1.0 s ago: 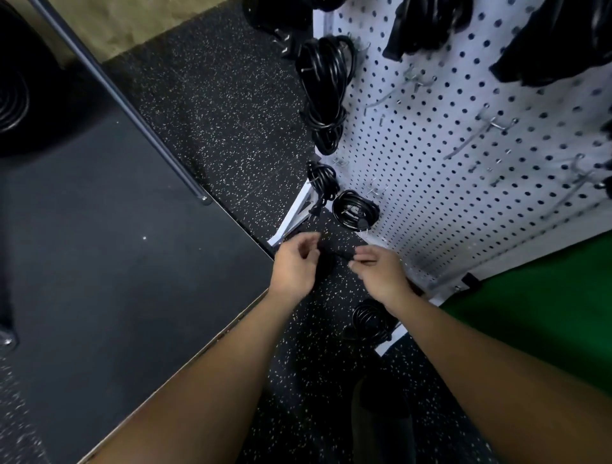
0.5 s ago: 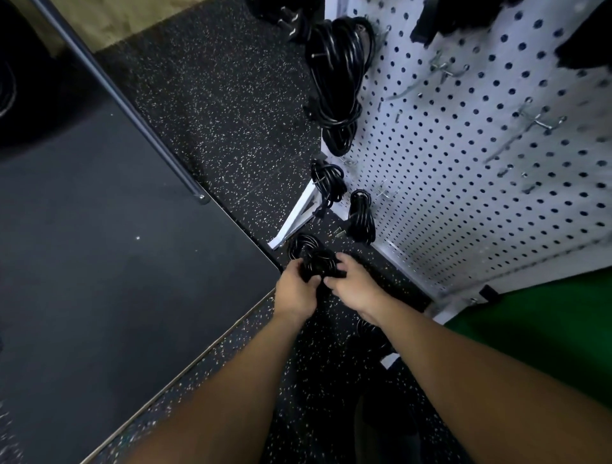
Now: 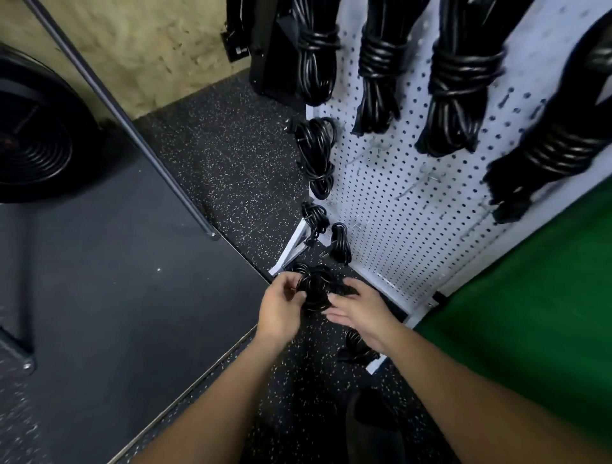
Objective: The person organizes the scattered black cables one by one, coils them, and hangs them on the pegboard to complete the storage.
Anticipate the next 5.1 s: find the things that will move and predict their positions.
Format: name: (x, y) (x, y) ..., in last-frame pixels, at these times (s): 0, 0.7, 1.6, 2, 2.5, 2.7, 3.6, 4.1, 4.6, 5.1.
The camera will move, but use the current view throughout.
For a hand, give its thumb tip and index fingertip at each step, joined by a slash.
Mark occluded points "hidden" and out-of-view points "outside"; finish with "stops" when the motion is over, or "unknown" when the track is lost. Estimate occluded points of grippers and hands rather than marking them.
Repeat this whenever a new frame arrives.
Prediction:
thin coiled black power cable: (320, 286) (340, 192) (353, 177) (360, 176) stops
coiled black power cable: (302, 279) (302, 279) (302, 279) (302, 279) (302, 279) (302, 279) (302, 278) (315, 285) (368, 249) (400, 208)
left hand: (300, 294)/(305, 285) (315, 189)/(314, 185) (329, 159)/(331, 155) (331, 159)/(333, 159) (331, 172)/(333, 178) (318, 197)/(323, 202) (291, 282)/(295, 283) (300, 292)/(307, 278) (341, 248)/(352, 231) (377, 200)/(383, 189)
right hand: (328, 296)/(343, 276) (358, 220)/(355, 214) (358, 215)/(354, 207) (367, 211)/(363, 214) (371, 205)/(371, 201) (364, 225)/(377, 214) (313, 285)/(307, 283) (332, 293)/(331, 280) (382, 268)/(373, 267) (413, 222)/(405, 227)

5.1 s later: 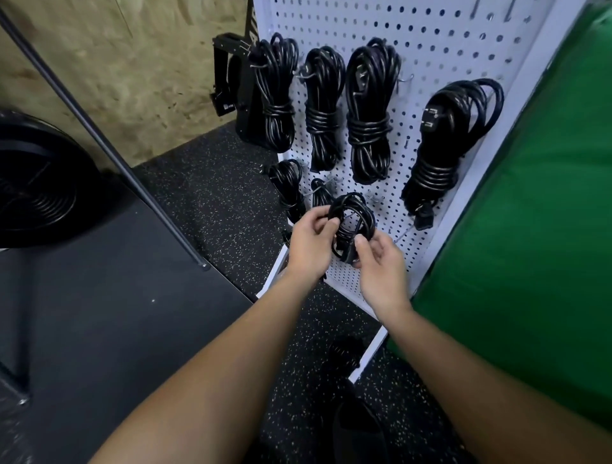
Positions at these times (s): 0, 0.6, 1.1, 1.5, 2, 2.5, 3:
coiled black power cable: (345, 356) (345, 356) (339, 352) (332, 335) (336, 310) (371, 271) (399, 245)
left hand: (334, 220)/(337, 211) (323, 300)/(331, 296) (329, 358)/(326, 349) (322, 344)/(314, 319) (336, 310)/(343, 281) (368, 269)/(370, 264) (374, 236)/(377, 255)
right hand: (360, 234)/(355, 240) (361, 299)/(362, 291) (343, 352)/(353, 333) (340, 340)/(332, 320) (345, 319)/(332, 288) (390, 294)/(382, 287) (408, 262)/(403, 264)

